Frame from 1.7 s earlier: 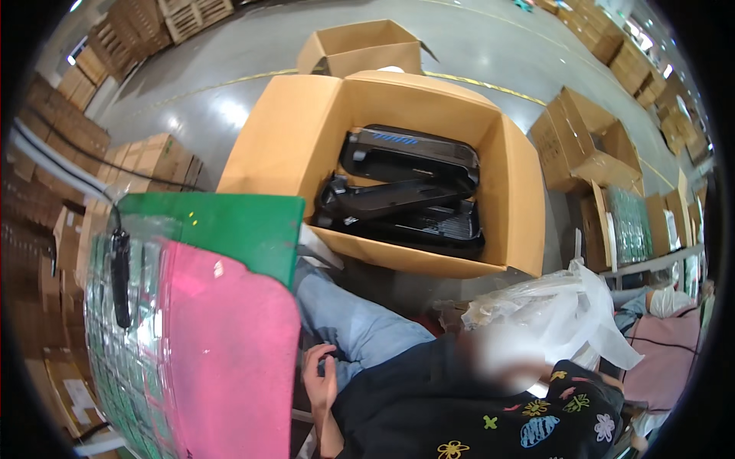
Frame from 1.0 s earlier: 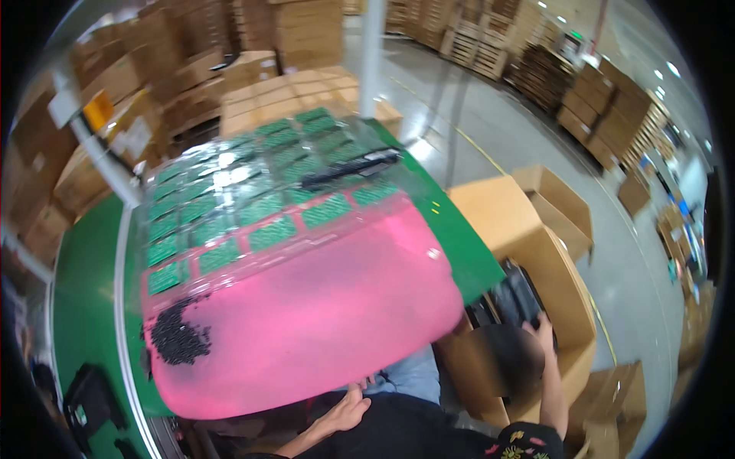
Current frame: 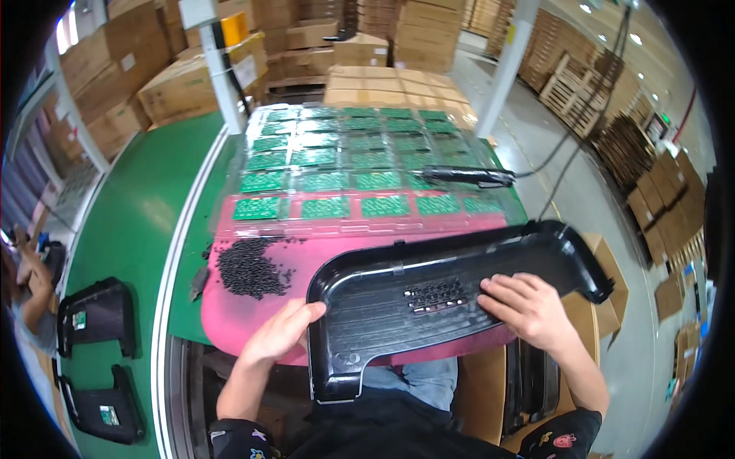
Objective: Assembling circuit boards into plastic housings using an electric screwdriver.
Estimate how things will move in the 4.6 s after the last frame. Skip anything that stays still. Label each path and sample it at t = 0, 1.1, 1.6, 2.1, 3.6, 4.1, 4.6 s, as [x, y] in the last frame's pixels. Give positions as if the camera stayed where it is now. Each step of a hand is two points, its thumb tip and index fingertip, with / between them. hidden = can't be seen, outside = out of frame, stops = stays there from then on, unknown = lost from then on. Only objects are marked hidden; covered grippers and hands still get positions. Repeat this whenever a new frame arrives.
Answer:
black plastic housing: [442, 298] [407, 294] stops
green circuit board: hidden [315, 129] [394, 215] [406, 280] [403, 284] [399, 274] [393, 265]
black electric screwdriver: [465, 176] [465, 176] [465, 176] [465, 176] [462, 167] [450, 211] [453, 234]
left hand: [323, 307]/[335, 319] [350, 255]/[346, 245] [368, 265]/[363, 216] [371, 313]/[373, 276] [378, 309]/[371, 274] [387, 299]/[385, 266] [376, 300]/[372, 288]
right hand: [503, 313]/[485, 296] [316, 143]/[322, 101] [396, 245]/[410, 177] [438, 306]/[432, 270] [449, 158]/[454, 163] [460, 177]/[442, 187] [492, 210]/[461, 203]

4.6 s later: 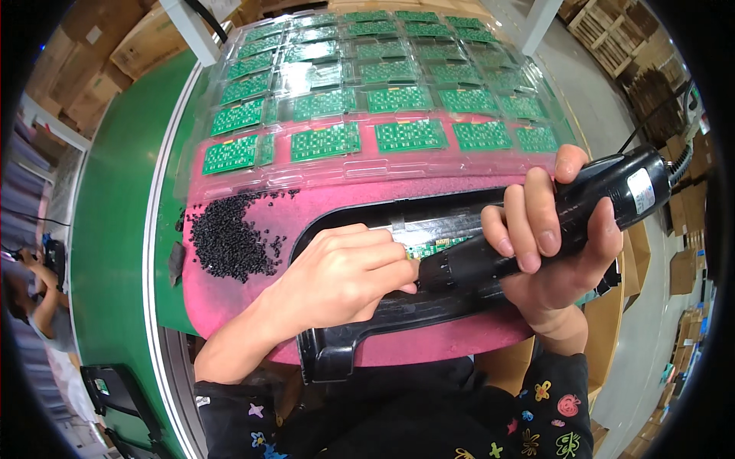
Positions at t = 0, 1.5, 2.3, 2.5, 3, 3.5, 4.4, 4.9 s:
black electric screwdriver: [546, 221] [558, 280] [573, 189] [570, 189] [552, 190] [541, 247] [530, 262] [504, 239]
left hand: [405, 286]/[400, 273] [410, 276]/[414, 262] [402, 286]/[400, 272] [397, 285]/[393, 274] [396, 286]/[390, 278] [409, 281]/[405, 266] [405, 280]/[399, 263] [389, 252]/[368, 252]
right hand: [617, 198]/[568, 170] [653, 312]/[640, 243] [592, 188]/[563, 158] [586, 188]/[558, 159] [558, 210]/[528, 165] [656, 237]/[622, 191] [628, 287]/[601, 225] [575, 258]/[549, 193]

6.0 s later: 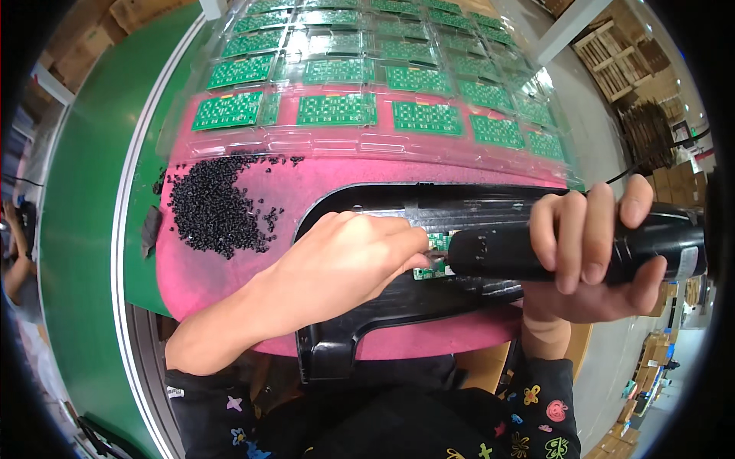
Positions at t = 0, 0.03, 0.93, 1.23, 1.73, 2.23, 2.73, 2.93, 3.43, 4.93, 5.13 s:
black plastic housing: [448, 262] [448, 262] [448, 262] [448, 262] [448, 262] [448, 262] [445, 264] [443, 261] [445, 258] [94, 198] [65, 245]
green circuit board: [440, 255] [440, 255] [440, 255] [440, 255] [440, 255] [440, 255] [440, 255] [440, 255] [440, 255] hidden [66, 256]
black electric screwdriver: [574, 249] [576, 254] [552, 280] [549, 272] [579, 294] [600, 263] [594, 249] [597, 250] [545, 153] [553, 136] [553, 136]
left hand: [414, 264]/[406, 250] [419, 267]/[414, 251] [408, 235]/[428, 213] [409, 256]/[427, 227] [429, 284]/[448, 258] [414, 312]/[391, 184] [363, 193]/[375, 179] [371, 196]/[384, 171] [371, 205]/[382, 180] [63, 250]/[65, 239] [72, 251]/[65, 243]
right hand: [656, 267]/[622, 206] [663, 273]/[632, 212] [502, 358]/[508, 270] [551, 351]/[537, 252] [649, 336]/[637, 269] [626, 285]/[607, 227] [603, 273]/[574, 218] [614, 268]/[575, 212] [581, 171]/[582, 169] [487, 337]/[491, 339] [500, 337]/[503, 339]

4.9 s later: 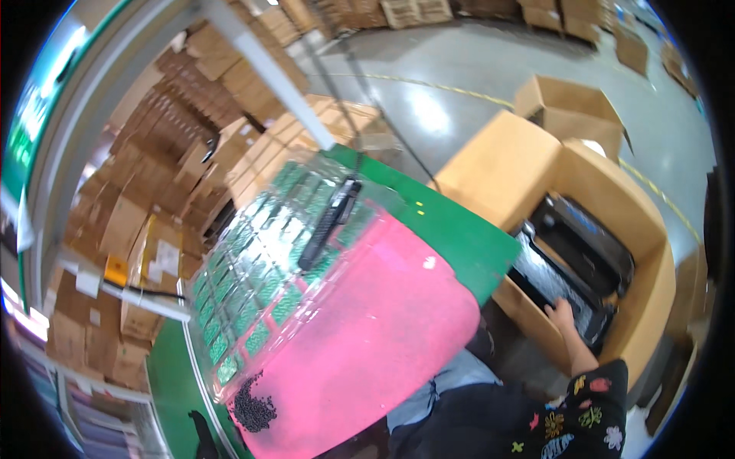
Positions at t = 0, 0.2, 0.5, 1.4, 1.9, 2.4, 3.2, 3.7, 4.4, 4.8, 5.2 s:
black plastic housing: [203, 441] outside outside stops
black plastic housing: [557, 287] [551, 288] [587, 246] [376, 355] [368, 356] [367, 366] [356, 368] stops
green circuit board: hidden hidden hidden [221, 377] [221, 377] [200, 378] [284, 362] [322, 365] [332, 373] [330, 373] [322, 375]
left hand: outside outside [271, 454]/[263, 452] [294, 405]/[281, 381] [309, 358]/[299, 356] [309, 361]/[298, 350] [305, 394]/[272, 361] [319, 397]/[303, 366] [324, 404]/[310, 374] [320, 399]/[302, 372] [270, 401]/[258, 392]
right hand: [544, 308]/[551, 303] [552, 296]/[557, 293] [607, 245]/[605, 250] [421, 363]/[385, 368] [237, 351]/[221, 340] [215, 378]/[182, 354] [294, 382]/[263, 318] [353, 361]/[325, 334] [366, 365]/[334, 345] [374, 359]/[340, 341] [329, 258]/[308, 236]

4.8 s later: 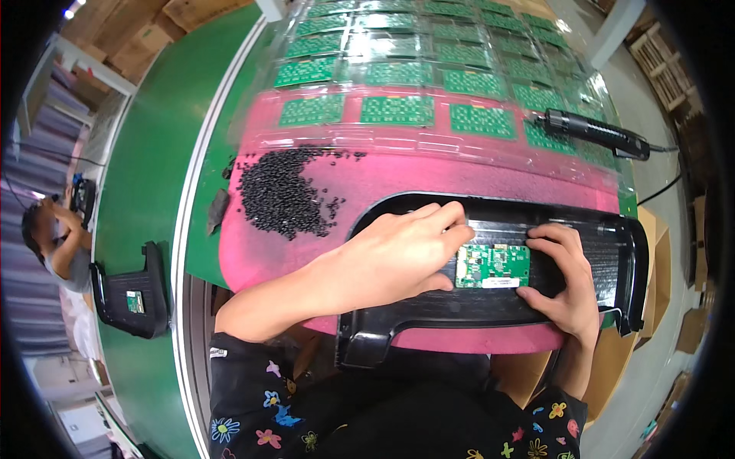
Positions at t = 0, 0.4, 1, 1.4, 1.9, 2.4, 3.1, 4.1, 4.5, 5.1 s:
black electric screwdriver: [591, 133] [591, 133] [640, 120] [620, 245] [617, 266] [609, 272] [632, 257] [632, 220] [615, 269] [591, 286]
bunch of small black screws: hidden hidden hidden [472, 243] [495, 235] [496, 240] [548, 235] hidden hidden hidden
left hand: [446, 281]/[469, 233] [340, 205]/[339, 181] [336, 181]/[342, 167] [444, 235]/[453, 218] [456, 237]/[462, 228] [466, 256]/[468, 242] [454, 219]/[458, 208] [448, 268]/[454, 259] [454, 270]/[458, 258] [446, 266]/[452, 256]
right hand: [525, 293]/[533, 247] [606, 181]/[615, 146] [631, 132]/[650, 92] [696, 247]/[663, 209] [696, 285]/[680, 251] [689, 302]/[674, 263] [679, 276]/[653, 231] [613, 216]/[598, 196] [680, 286]/[658, 251] [653, 322]/[635, 271]

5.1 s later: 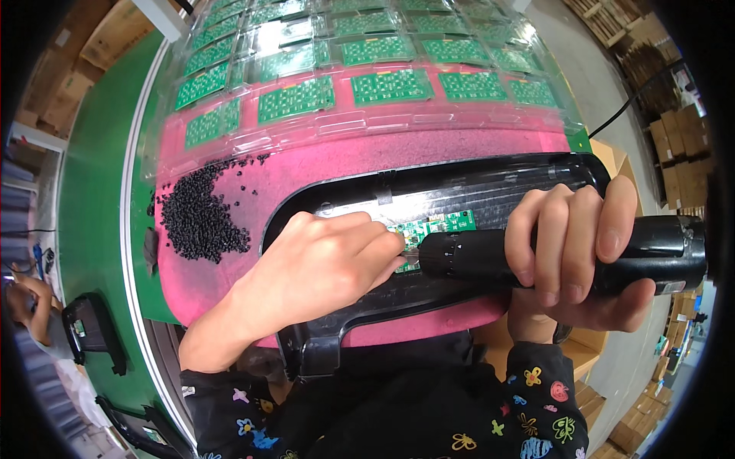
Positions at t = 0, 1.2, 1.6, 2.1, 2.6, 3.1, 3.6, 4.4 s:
black electric screwdriver: [557, 256] [550, 246] [517, 212] [512, 230] [555, 252] [527, 301] [510, 306] [572, 277]
left hand: [383, 260]/[385, 250] [380, 215]/[370, 211] [379, 224]/[370, 215] [377, 237]/[369, 225] [392, 243]/[390, 233] [384, 221]/[387, 206] [384, 233]/[366, 227] [403, 285]/[396, 261]
right hand: [648, 298]/[615, 235] [614, 290]/[563, 206] [475, 252]/[463, 175] [503, 266]/[467, 178] [653, 291]/[603, 222] [513, 399]/[495, 288] [494, 405]/[474, 285] [659, 325]/[638, 267]

